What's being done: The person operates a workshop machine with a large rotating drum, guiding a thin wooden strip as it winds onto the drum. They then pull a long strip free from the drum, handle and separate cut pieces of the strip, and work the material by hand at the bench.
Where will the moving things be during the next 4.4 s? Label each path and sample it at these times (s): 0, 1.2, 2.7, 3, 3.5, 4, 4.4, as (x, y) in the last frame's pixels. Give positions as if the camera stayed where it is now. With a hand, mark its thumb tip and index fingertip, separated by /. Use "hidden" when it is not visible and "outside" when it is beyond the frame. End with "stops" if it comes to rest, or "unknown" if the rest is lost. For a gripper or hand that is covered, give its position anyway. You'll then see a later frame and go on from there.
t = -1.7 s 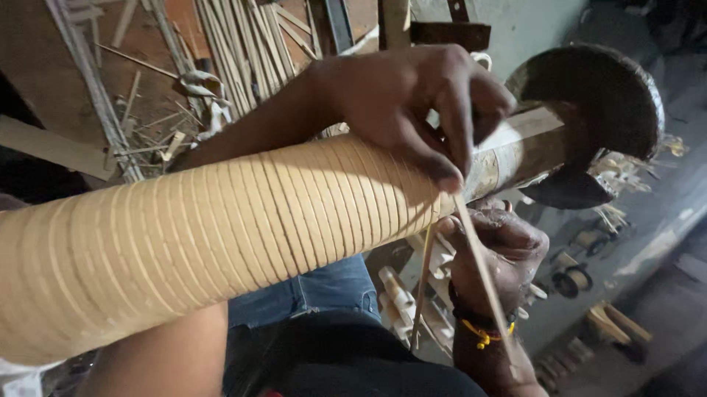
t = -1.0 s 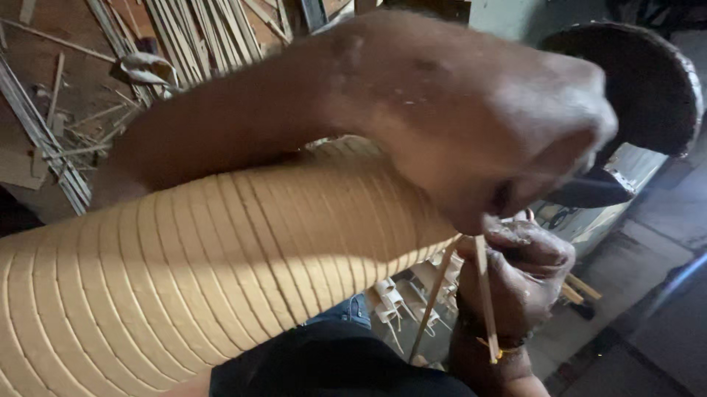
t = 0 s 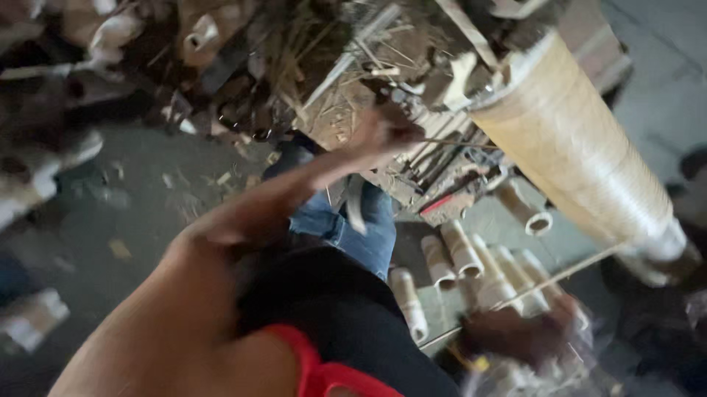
short tan paper strip: (451, 142) (56, 92) (266, 269) (218, 227) (147, 167) (87, 116) (146, 90)
black-handled scissors: hidden (293, 80) (284, 251) (278, 170) (245, 95) stops
left hand: (418, 128)/(407, 136) (36, 146)/outside (229, 264)/(222, 264) (161, 192)/(156, 189) (156, 165)/(150, 150) (195, 157)/(212, 138) (243, 182)/(261, 175)
right hand: (546, 300)/(567, 300) (276, 101)/(300, 85) (267, 330)/(276, 290) (263, 218)/(283, 223) (225, 92)/(246, 63) outside outside

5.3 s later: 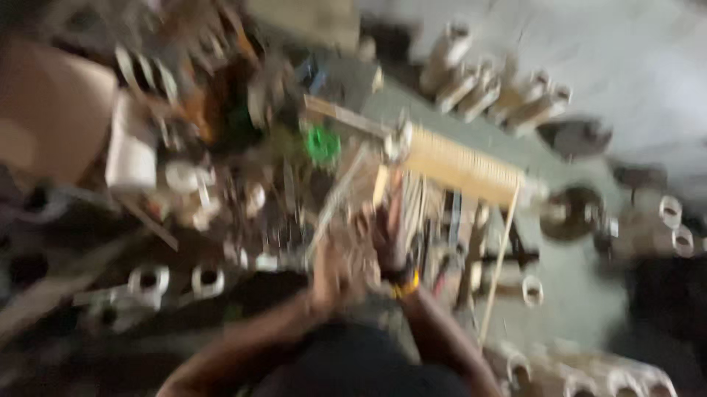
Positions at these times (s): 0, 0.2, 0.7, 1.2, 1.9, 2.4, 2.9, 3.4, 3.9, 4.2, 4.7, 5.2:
short tan paper strip: (380, 187) (385, 216) (429, 268) (448, 283) (454, 307) (442, 322) (433, 307) (401, 317) (387, 287) (414, 262) (421, 288) (446, 303)
left hand: (374, 275)/(375, 245) (385, 246)/(378, 224) (415, 286)/(422, 269) (429, 297)/(439, 280) (433, 314)/(447, 300) (426, 329)/(439, 316) (425, 321)/(434, 303) (392, 340)/(403, 310) (386, 292)/(393, 283) (379, 260)/(383, 257) (232, 261)/(226, 263) (232, 245)/(220, 241)
right hand: (375, 208)/(377, 181) (393, 232)/(406, 209) (435, 278)/(494, 237) (451, 292)/(488, 261) (458, 311)/(481, 310) (451, 330)/(467, 325) (477, 306)/(476, 299) (440, 305)/(440, 301) (438, 275)/(435, 270) (436, 255)/(432, 254) (435, 268)/(431, 268) (457, 283)/(451, 283)

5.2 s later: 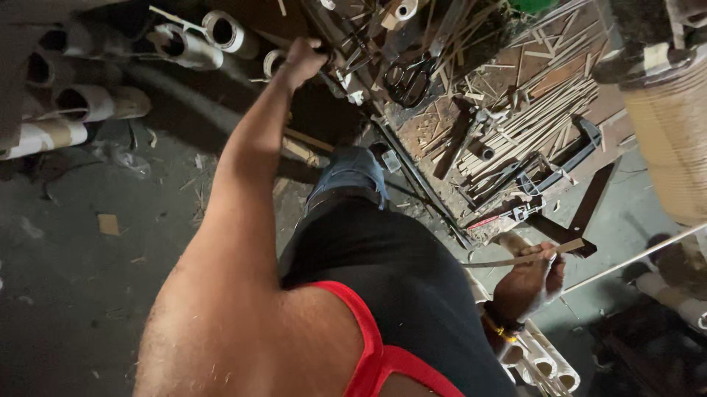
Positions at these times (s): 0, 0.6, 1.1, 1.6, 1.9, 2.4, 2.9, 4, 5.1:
short tan paper strip: (521, 259) (523, 257) (465, 164) (476, 237) (515, 236) (455, 231) (477, 226) (649, 235) outside
white cloth tape length: (346, 79) (333, 53) (413, 128) (388, 141) (453, 165) (467, 202) (475, 198) (515, 172) (628, 164)
left hand: (342, 51)/(331, 36) (323, 37)/(324, 33) (431, 237)/(445, 223) (454, 229)/(482, 193) (468, 284)/(508, 276) (425, 264)/(455, 250) (454, 259)/(488, 252) (466, 199)/(486, 157) (664, 189)/(673, 191)
right hand: (552, 253)/(543, 248) (531, 259)/(527, 250) (470, 169)/(459, 163) (500, 210)/(490, 206) (545, 224)/(540, 218) (555, 217)/(537, 202) (538, 215)/(534, 209) (642, 238)/(653, 216) outside

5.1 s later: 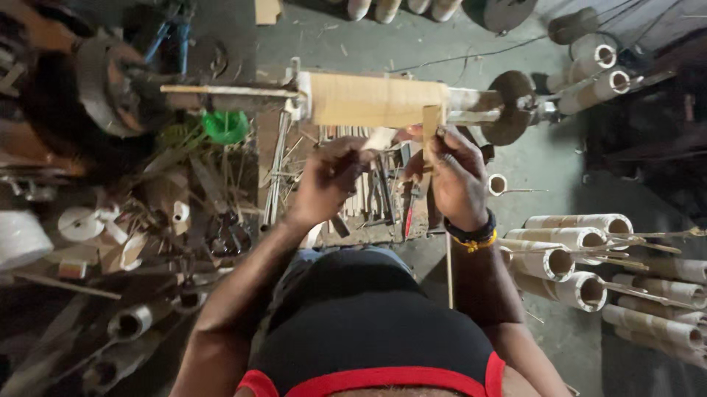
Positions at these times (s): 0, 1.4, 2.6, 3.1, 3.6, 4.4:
short tan paper strip: (430, 138) (466, 146) (481, 131) hidden hidden hidden
white cloth tape length: (376, 141) (462, 110) (471, 117) (519, 177) (563, 200) (429, 161)
left hand: (369, 162)/(375, 156) (465, 120)/(466, 111) (461, 129)/(455, 133) (388, 174)/(383, 166) (489, 232)/(497, 230) (433, 152)/(429, 157)
right hand: (436, 145)/(414, 134) (486, 120)/(480, 112) (487, 126)/(484, 121) unknown

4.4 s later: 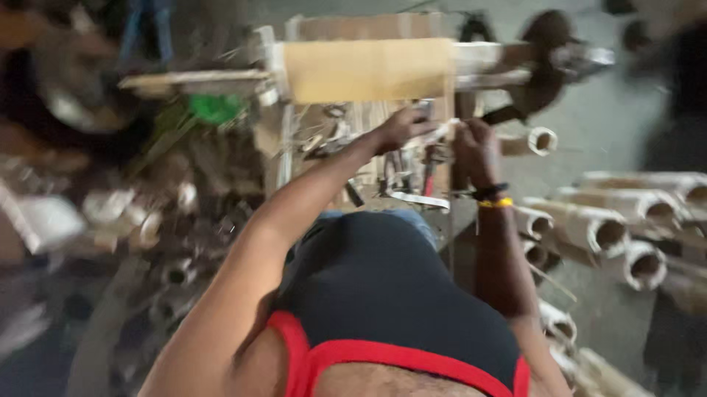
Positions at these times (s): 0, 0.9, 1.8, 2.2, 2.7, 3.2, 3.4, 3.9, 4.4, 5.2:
short tan paper strip: hidden (443, 161) (446, 157) (447, 154) (457, 148) (442, 161) (441, 112) (439, 118) (437, 124) (447, 147)
white cloth tape length: (440, 135) (407, 131) (394, 91) (380, 86) (341, 58) (351, 22) (422, 7) outside (476, 158) (462, 84)
left hand: (442, 125)/(440, 129) (435, 68)/(415, 77) (386, 95)/(371, 107) (366, 93)/(349, 100) (291, 111)/(271, 115) (340, 124)/(326, 124) (368, 126)/(354, 126) (530, 115)/(519, 115) (476, 55)/(481, 52) (461, 79)/(459, 75)
right hand: (461, 125)/(454, 136) (460, 73)/(447, 87) (460, 65)/(453, 72) (462, 69)/(456, 77) (466, 70)/(461, 75) (455, 74)/(453, 73) (454, 75)/(453, 73) (449, 75)/(446, 77) (460, 74)/(449, 82) (482, 83)/(473, 100)

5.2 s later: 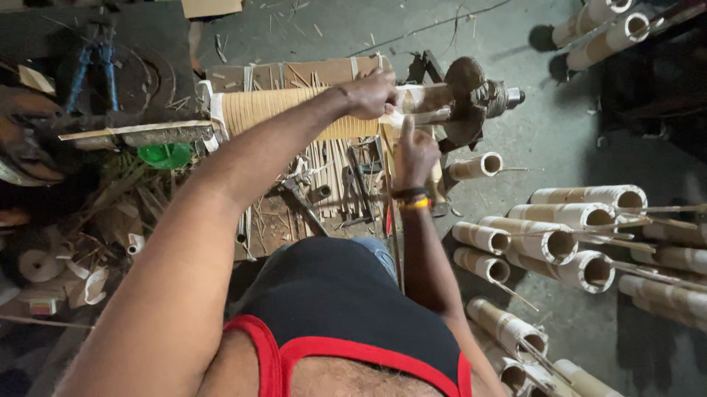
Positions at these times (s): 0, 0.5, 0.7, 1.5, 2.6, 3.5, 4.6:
short tan paper strip: (390, 176) (390, 176) (394, 176) (391, 179) (390, 188) (385, 183) (384, 192)
white cloth tape length: (395, 119) (389, 119) (379, 135) (375, 130) (354, 136) (344, 148) (371, 179)
left hand: (395, 115)/(393, 111) (397, 115)/(393, 109) (397, 116)/(395, 108) (366, 128)/(364, 130) (338, 141)/(331, 152) (327, 159)/(321, 176) (379, 217)/(366, 227)
right hand: (412, 118)/(408, 133) (398, 126)/(397, 118) (399, 129)/(393, 127) (394, 114)/(387, 124) (397, 114)/(386, 124) (380, 116)/(381, 121) (382, 130)/(379, 128)

